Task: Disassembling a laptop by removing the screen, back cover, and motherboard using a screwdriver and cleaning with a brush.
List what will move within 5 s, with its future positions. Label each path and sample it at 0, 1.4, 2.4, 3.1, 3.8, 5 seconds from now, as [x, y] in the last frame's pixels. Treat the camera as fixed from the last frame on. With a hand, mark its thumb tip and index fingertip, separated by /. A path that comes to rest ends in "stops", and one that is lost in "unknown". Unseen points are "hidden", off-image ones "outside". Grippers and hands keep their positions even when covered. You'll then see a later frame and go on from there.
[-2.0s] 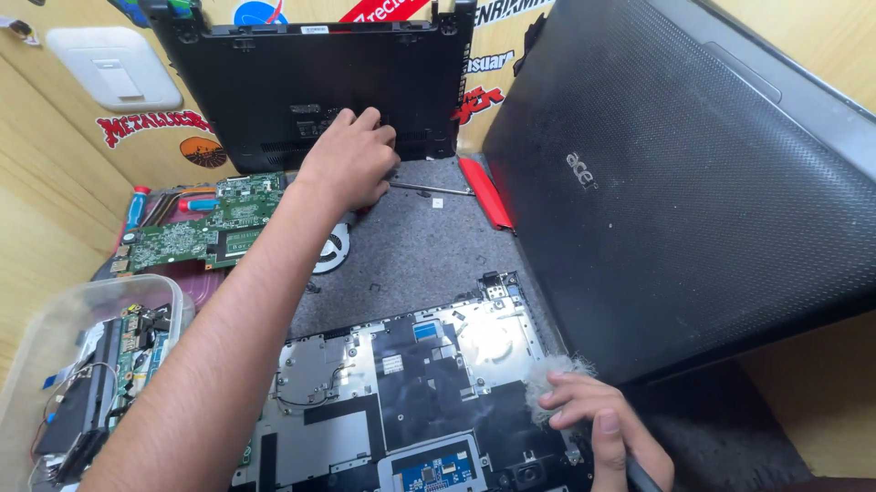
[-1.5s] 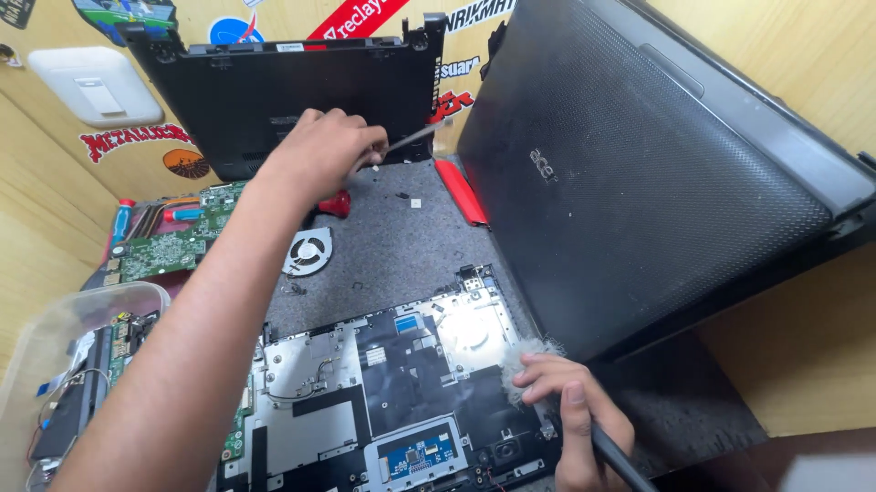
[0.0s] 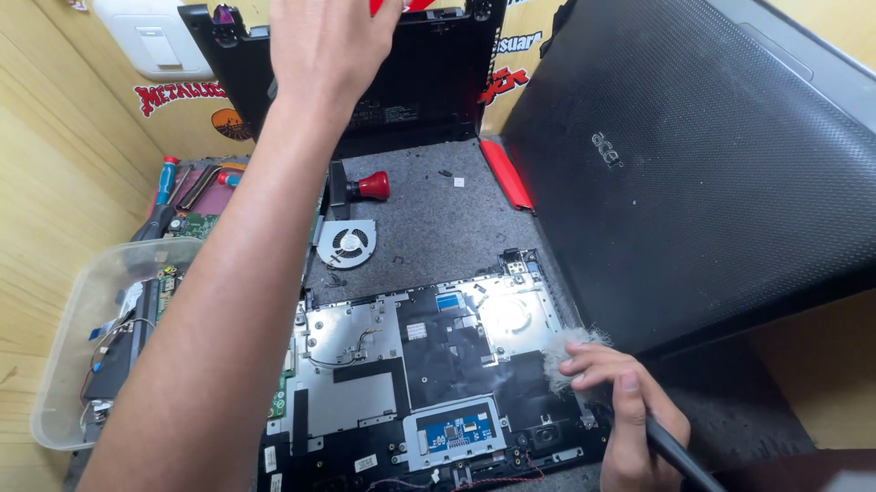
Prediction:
long screwdriver with black handle: hidden [390, 30] [295, 128] [266, 154] [442, 124] [512, 115]
fluffy brush with black and yellow handle: [623, 407] [621, 408] [645, 428] [481, 135] stops
black laptop back cover: [376, 79] [380, 114] [374, 88] stops
green motherboard: [199, 227] [199, 227] [199, 227] [199, 227] [199, 227] [273, 149]
left hand: [399, 9]/outside [381, 76]/[376, 32] [302, 138]/[369, 148] [266, 153]/[339, 167] [337, 155]/[358, 151] [315, 135]/[260, 125]
right hand: [630, 373]/[574, 390] [629, 372]/[574, 391] [670, 382]/[598, 401] [456, 154]/[491, 111] [452, 217]/[440, 228] [502, 183]/[483, 198]

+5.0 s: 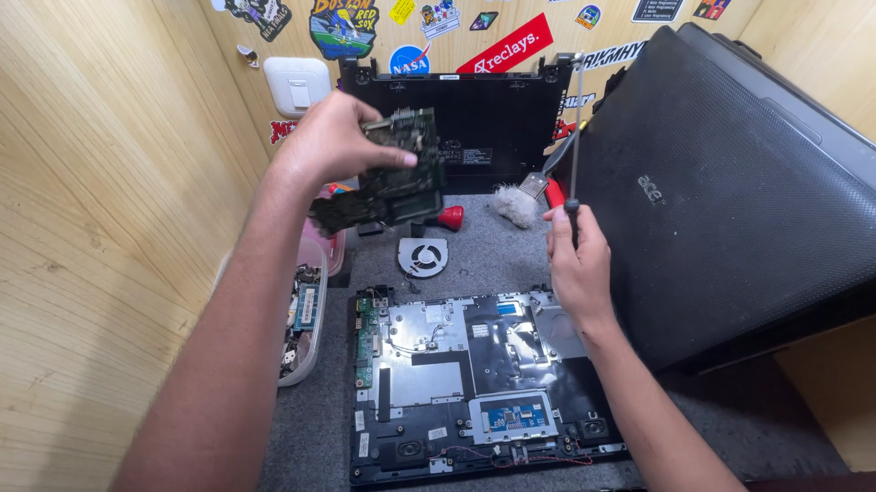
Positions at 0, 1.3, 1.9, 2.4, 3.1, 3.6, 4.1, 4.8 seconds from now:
long screwdriver with black handle: [575, 157] [685, 150] [660, 140] [660, 139] [648, 139] [636, 141] stops
green motherboard: [390, 171] [485, 211] stops
clear plastic tub of parts: [301, 314] [301, 314] [301, 314] [301, 314] [301, 314] [272, 313] [329, 219] [324, 177]
left hand: [417, 163]/[377, 153] [328, 192]/[336, 177] [297, 233]/[286, 209] [326, 211]/[316, 189] [317, 225]/[315, 224] [300, 261]/[307, 241] [291, 165]/[299, 153] [255, 165]/[249, 160]
right hand: [562, 211]/[544, 223] [620, 206]/[601, 198] [606, 205]/[587, 202] [606, 205]/[588, 203] [601, 205]/[581, 204] [594, 206]/[576, 209] stops

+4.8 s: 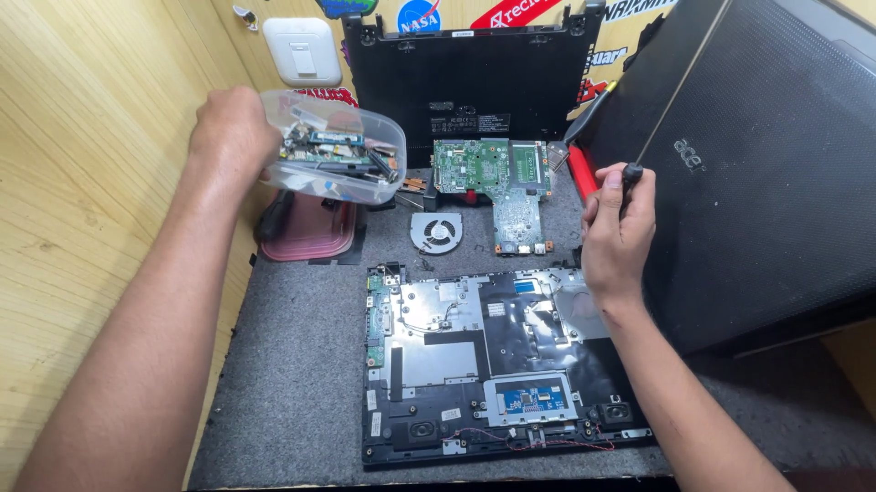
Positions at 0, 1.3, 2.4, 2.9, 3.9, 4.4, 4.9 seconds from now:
long screwdriver with black handle: [669, 102] [675, 105] [674, 106] [671, 104] [667, 105] [677, 95] [520, 175]
black laptop back cover: [468, 93] [468, 93] [468, 93] [468, 93] [468, 93] [450, 46] [342, 46]
clear plastic tub of parts: [328, 150] [330, 170] [266, 322] stops
small blue screwdriver with red cap: [372, 181] [372, 181] [372, 181] [373, 169] [359, 234] stops
left hand: [257, 138]/[252, 133] [273, 165]/[253, 149] [343, 247]/[329, 228] [337, 199]/[327, 154] [355, 129]/[326, 94] outside outside/[190, 5]
right hand: [614, 175]/[598, 182] [623, 176]/[597, 179] [620, 176]/[597, 180] [620, 176]/[597, 180] [615, 176]/[597, 184] [615, 174]/[597, 181] [506, 241]/[548, 228]

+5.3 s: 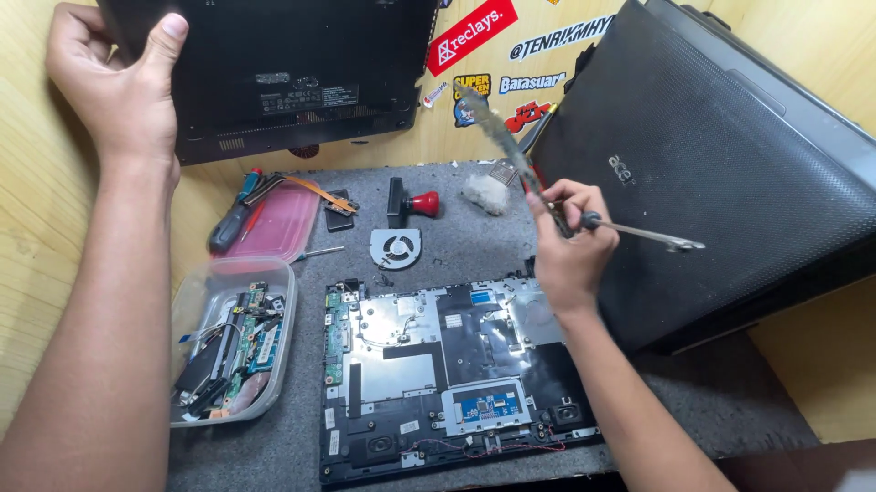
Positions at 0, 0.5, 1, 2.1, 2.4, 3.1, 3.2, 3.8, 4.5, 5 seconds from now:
long screwdriver with black handle: [630, 231] [523, 280] [645, 185] [641, 177] [651, 170] [660, 175] [668, 174] [663, 184] stops
black laptop back cover: [290, 71] [314, 90] [394, 125] [439, 144] [414, 123] [431, 127] stops
green motherboard: [513, 153] [445, 208] [499, 175] [473, 191] [475, 188] [469, 193] [467, 195] [474, 194] stops
pink plastic lid: [274, 223] [274, 223] [274, 223] [274, 223] [274, 223] [274, 223] [274, 223] [291, 194] [233, 173] [227, 147]
left hand: [179, 12]/[122, 33] [213, 44]/[183, 28] [318, 101]/[301, 96] [356, 167]/[350, 162] [315, 121]/[321, 148] [355, 176]/[320, 127] [351, 181]/[317, 126] [305, 233]/[292, 213] [219, 165]/[220, 129] [211, 172]/[211, 101]
right hand: [534, 197]/[555, 224] [478, 234]/[515, 250] [520, 201]/[548, 225] [518, 208]/[565, 238] [523, 201]/[574, 232] [520, 202]/[565, 235] [519, 199]/[563, 234] [531, 201]/[570, 236] stops

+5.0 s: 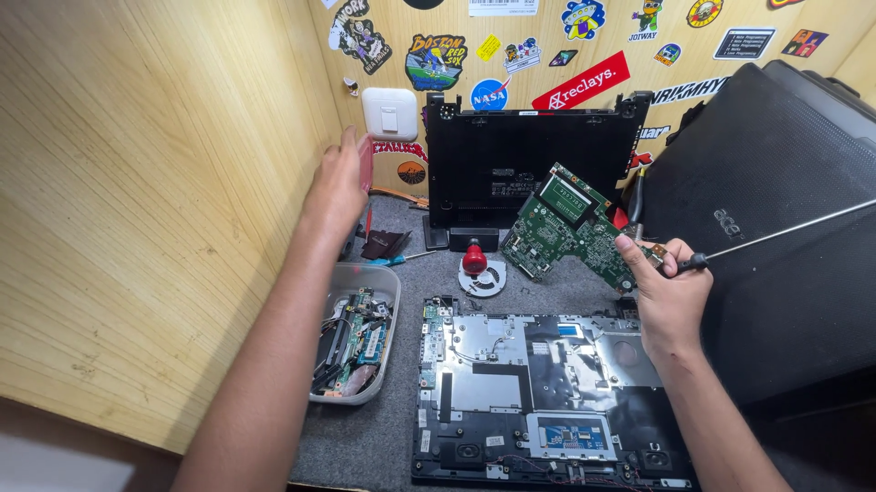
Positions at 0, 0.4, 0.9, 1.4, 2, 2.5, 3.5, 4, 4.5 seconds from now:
long screwdriver with black handle: [766, 238] [771, 239] [791, 247] [823, 258] [797, 228] [676, 207] [648, 207] stops
green motherboard: [572, 230] [576, 230] [573, 229] [571, 245] [526, 364] [531, 318] [533, 331] stops
pink plastic lid: [364, 171] [366, 213] [359, 214] stops
copper heat pipe: [401, 197] [401, 197] [401, 197] [401, 197] [401, 197] [401, 197] [411, 193] [415, 191] [395, 116]
left hand: [348, 190]/[356, 133] [339, 183]/[358, 157] [481, 194]/[485, 169] [526, 254]/[532, 242] [488, 371]/[487, 376] [498, 310]/[505, 319] [407, 179]/[410, 176] [393, 188]/[398, 178] [369, 121]/[367, 115]
right hand: [622, 237]/[663, 275] [623, 236]/[666, 274] [632, 232]/[676, 279] [712, 232]/[687, 286] [706, 229]/[667, 277] [604, 247]/[597, 288] [575, 270]/[620, 287] stops

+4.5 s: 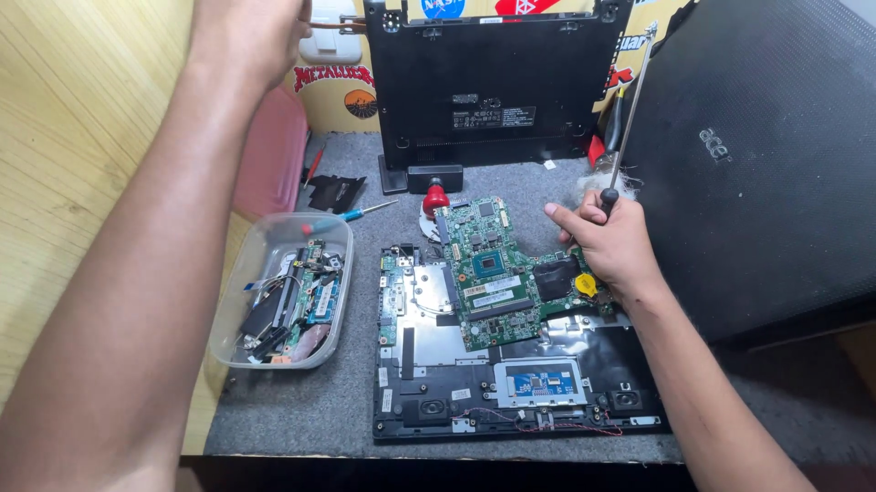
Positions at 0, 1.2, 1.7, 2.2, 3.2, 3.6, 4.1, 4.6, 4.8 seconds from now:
long screwdriver with black handle: [626, 130] [642, 130] [647, 129] [643, 126] [659, 143] [655, 181] [661, 214] [734, 123] [651, 137]
black laptop back cover: [493, 90] [487, 160] [485, 95] [470, 80] [454, 90] stops
green motherboard: [501, 276] [499, 277] [503, 272] [502, 271] [501, 257] [467, 291] [466, 247] [473, 275] [464, 265]
copper heat pipe: [328, 25] hidden [400, 135] [406, 178] [429, 341] [382, 385] [405, 437] [389, 346] [363, 274]
left hand: [300, 35]/[296, 26] [424, 209]/[401, 167] [413, 88]/[401, 76] [372, 47]/[370, 22] [456, 227]/[443, 257] [402, 274]/[389, 314] [417, 309]/[412, 303] [395, 249]/[401, 284] [422, 209]/[415, 247]
right hand: [551, 208]/[597, 227] [557, 205]/[603, 231] [558, 202]/[602, 227] [556, 199]/[603, 225] [565, 240]/[628, 282] [546, 266]/[605, 295] [549, 293]/[600, 325] [584, 216]/[626, 229] [548, 265]/[612, 252]

